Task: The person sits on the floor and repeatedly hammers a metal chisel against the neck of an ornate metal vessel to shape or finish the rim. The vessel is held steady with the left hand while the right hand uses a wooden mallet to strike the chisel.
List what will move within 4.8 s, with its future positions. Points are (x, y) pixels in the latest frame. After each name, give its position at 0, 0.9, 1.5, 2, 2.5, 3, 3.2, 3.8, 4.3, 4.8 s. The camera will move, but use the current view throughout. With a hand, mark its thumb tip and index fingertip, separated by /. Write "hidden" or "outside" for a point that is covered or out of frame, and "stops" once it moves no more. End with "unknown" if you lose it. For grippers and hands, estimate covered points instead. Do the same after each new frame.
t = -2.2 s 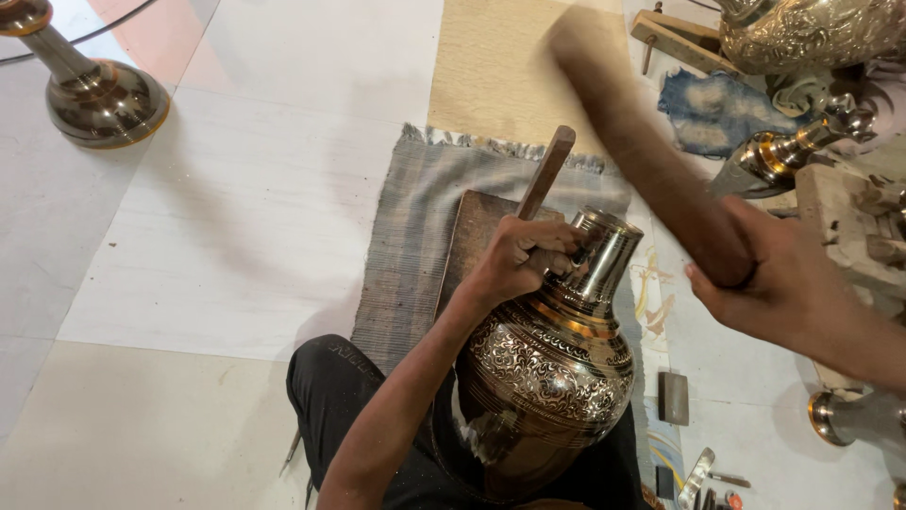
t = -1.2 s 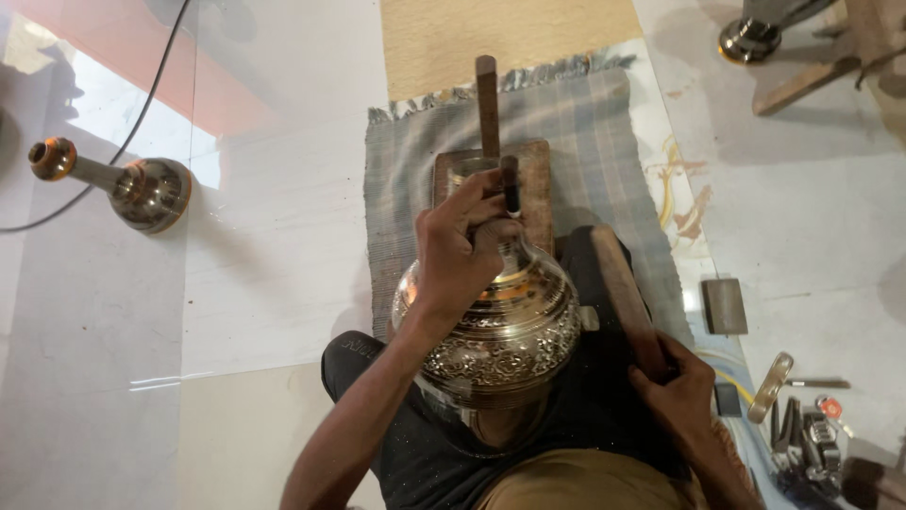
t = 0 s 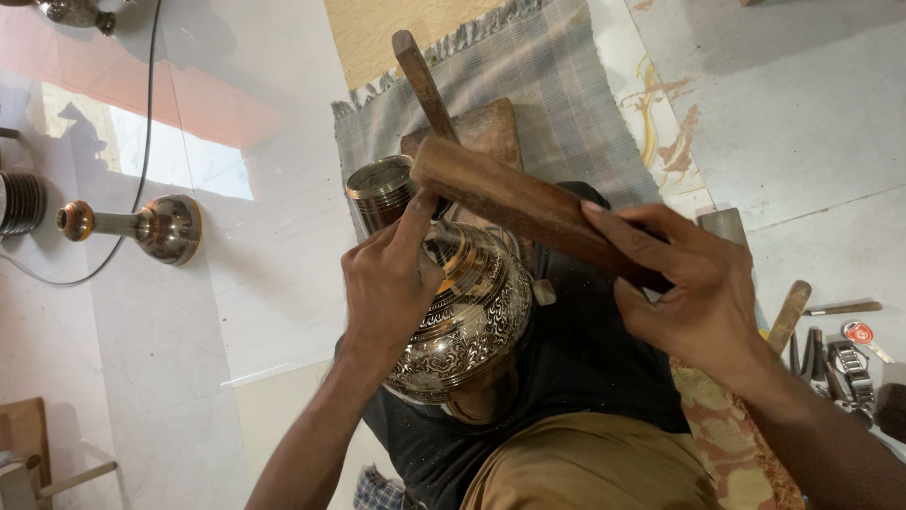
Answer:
wooden mallet stick: (538, 213) (546, 170) (549, 188) (522, 215) (580, 199) (563, 233) (568, 226) (566, 232) (506, 247) (539, 217)
small dark metal chisel: (439, 213) (443, 212) (457, 217) (461, 227) (458, 229) (462, 228) (464, 227) (452, 235) (437, 247) (442, 233)
large engraved brass vase: (450, 309) (458, 306) (460, 313) (465, 315) (478, 311) (489, 308) (494, 307) (495, 310) (496, 312) (503, 306)
left hand: (414, 246)/(428, 186) (416, 253)/(428, 191) (414, 254)/(439, 206) (417, 257)/(448, 213) (421, 255)/(438, 217) (421, 246)/(445, 217) (422, 248)/(447, 220) (422, 250)/(435, 228) (425, 249)/(436, 227) (421, 247)/(430, 218)
right hand: (618, 276)/(612, 191) (597, 269)/(583, 184) (592, 276)/(578, 195) (581, 279)/(565, 201) (582, 284)/(585, 203) (588, 307)/(586, 232) (582, 303)/(578, 237) (591, 304)/(578, 231) (587, 309)/(551, 235) (571, 298)/(552, 215)

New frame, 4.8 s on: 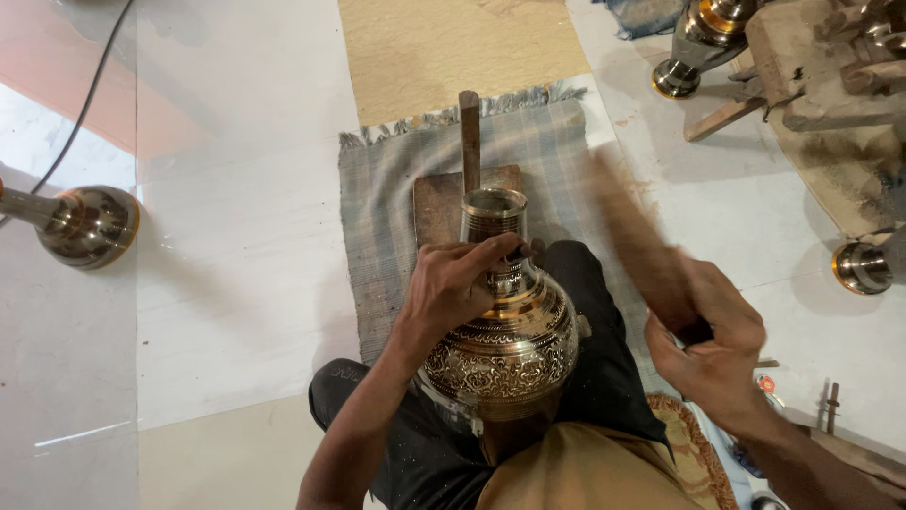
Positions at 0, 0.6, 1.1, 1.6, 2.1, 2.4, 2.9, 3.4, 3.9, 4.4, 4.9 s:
wooden mallet stick: (646, 246) (597, 274) (645, 252) (624, 269) (603, 272) (631, 256) (604, 267) (606, 251) (640, 237) (597, 248) (678, 308)
small dark metal chisel: (517, 255) (498, 265) (513, 253) (504, 258) (508, 254) (511, 252) (509, 252) (507, 252) (504, 253) (443, 234) (389, 218)
large engraved brass vase: (498, 337) (506, 341) (512, 342) (510, 344) (514, 342) (519, 342) (525, 345) (531, 347) (531, 352) (540, 351) (528, 336)
left hand: (482, 266)/(519, 240) (485, 268)/(514, 249) (479, 256)/(511, 239) (480, 249)/(510, 245) (473, 246)/(504, 245) (476, 249)/(503, 242) (477, 247)/(508, 248) (479, 243)/(502, 240) (482, 246)/(505, 240) (491, 244)/(506, 238) (400, 247)/(399, 223)
right hand: (655, 311)/(672, 244) (663, 326)/(665, 262) (670, 314)/(657, 253) (687, 320)/(666, 259) (684, 314)/(651, 258) (700, 305)/(662, 250) (692, 295)/(652, 253) (713, 291)/(659, 231) (721, 288)/(655, 216) (700, 291)/(626, 218) (640, 349)/(642, 335)

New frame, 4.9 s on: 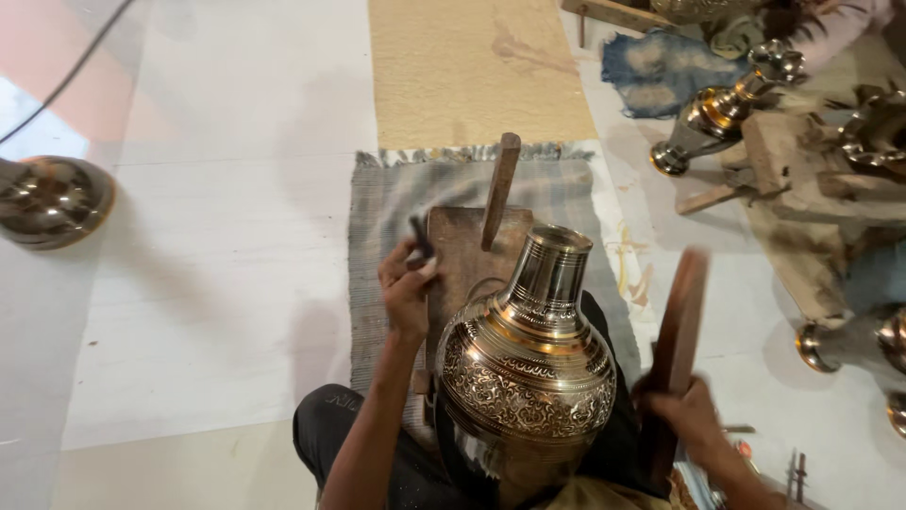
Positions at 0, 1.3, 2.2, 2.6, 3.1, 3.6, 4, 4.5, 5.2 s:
wooden mallet stick: (672, 363) (584, 395) (562, 410) (570, 404) (602, 400) (607, 381) (620, 355) (651, 336) (702, 330)
small dark metal chisel: (422, 239) (401, 287) (377, 327) (354, 348) (491, 298) (570, 304) stops
large engraved brass vase: (527, 375) (505, 350) (486, 369) (488, 379) (536, 389) (542, 382) (536, 387) (534, 382) (529, 392)
left hand: (428, 269)/(430, 245) (438, 288)/(394, 279) (395, 330)/(368, 313) (387, 338)/(373, 348) (501, 336)/(503, 310) (534, 312)/(575, 292) (525, 312)/(572, 295) (524, 311)/(573, 292) (542, 319)/(585, 294)
right hand: (636, 397)/(637, 385) (563, 434)/(559, 419) (539, 444)/(534, 415) (545, 438)/(535, 423) (591, 435)/(587, 411) (606, 442)/(616, 391) (631, 421)/(640, 360) (686, 404)/(683, 339) (679, 384)/(695, 336)

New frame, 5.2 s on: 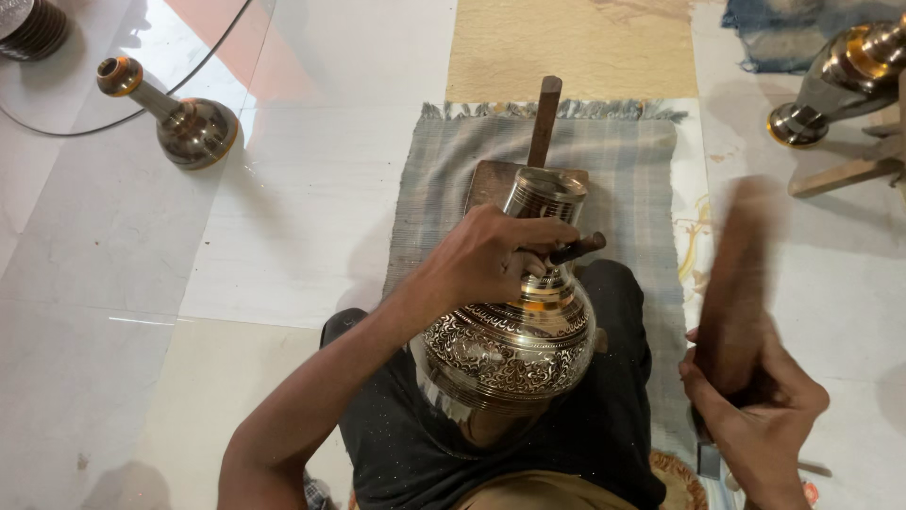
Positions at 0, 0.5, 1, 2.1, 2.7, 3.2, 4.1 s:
wooden mallet stick: (733, 300) (702, 288) (696, 297) (739, 271) (720, 275) (740, 257) (708, 241)
small dark metal chisel: (572, 251) (576, 247) (581, 247) (579, 239) (578, 237) (573, 233) (563, 229)
large engraved brass vase: (505, 330) (504, 328) (512, 333) (517, 331) (523, 332) stops
left hand: (538, 262)/(578, 237) (534, 252)/(574, 234) (529, 249)/(573, 230) (536, 243)/(570, 226) (544, 240)/(566, 223) (542, 231)/(563, 215) (527, 236)/(558, 215)
right hand: (691, 359)/(720, 306) (706, 367)/(732, 298) (707, 371)/(721, 287) (727, 349)/(760, 268) (743, 357)/(751, 266) (740, 337)/(773, 238) (729, 320)/(733, 219)

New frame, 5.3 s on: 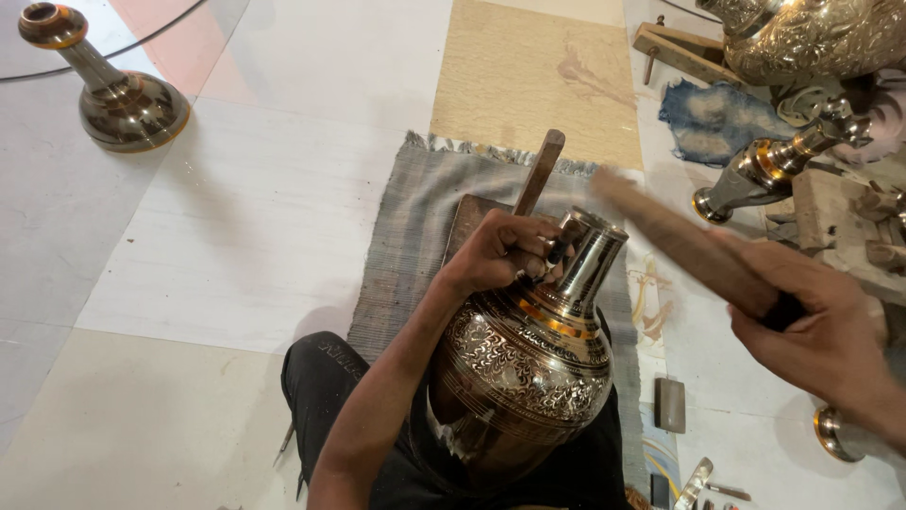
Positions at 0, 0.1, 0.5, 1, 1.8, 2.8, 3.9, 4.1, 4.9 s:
wooden mallet stick: (694, 249) (683, 255) (673, 249) (672, 226) (648, 228) (611, 351) (665, 279) (662, 281) (726, 248)
small dark metal chisel: (556, 249) (558, 247) (556, 242) (551, 238) (536, 228) (579, 269) (579, 260) stops
large engraved brass vase: (524, 361) (524, 360) (522, 360) (519, 362) (517, 354) (524, 339) (524, 342) (521, 342) (533, 348)
left hand: (542, 260)/(568, 235) (543, 259)/(568, 231) (543, 260)/(564, 233) (541, 257)/(561, 240) (529, 245)/(544, 220) (534, 266)/(582, 255) (533, 261)/(581, 249) stops
right hand: (740, 319)/(723, 245) (738, 317)/(741, 244) (744, 322)/(708, 241) (726, 289)/(688, 204) (727, 292)/(697, 228) (594, 401)/(625, 352) (698, 343)/(722, 282) (687, 357)/(701, 283) (700, 327)/(731, 262)

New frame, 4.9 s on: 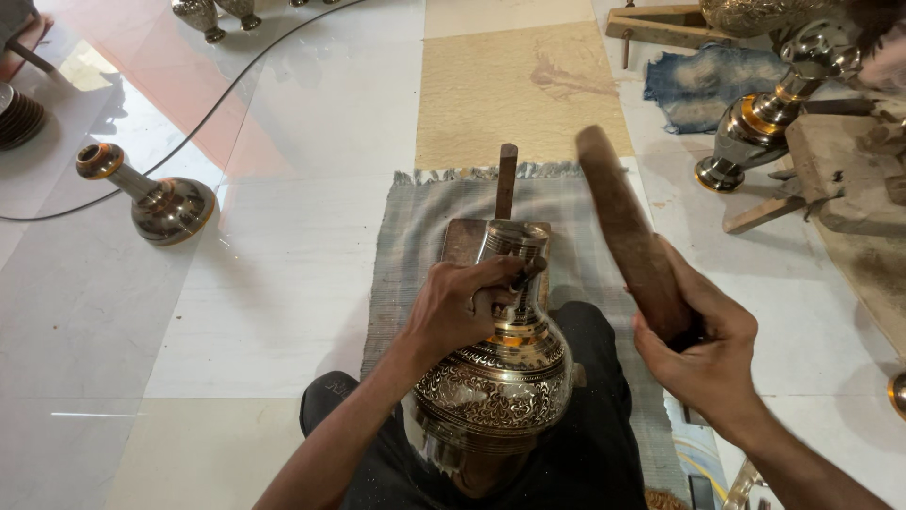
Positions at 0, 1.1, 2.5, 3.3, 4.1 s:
wooden mallet stick: (637, 238) (591, 270) (577, 227) (590, 258) (581, 224)
large engraved brass vase: (493, 373) (494, 382) (500, 381) (504, 386) (508, 390)
left hand: (485, 286)/(520, 266) (491, 291)/(519, 279) (491, 276)/(517, 260) (501, 278)/(519, 263) (509, 271)/(511, 281)
right hand: (638, 322)/(641, 252) (636, 319)/(623, 245) (621, 296)/(593, 215) (656, 305)/(613, 236) (627, 294)/(595, 222)

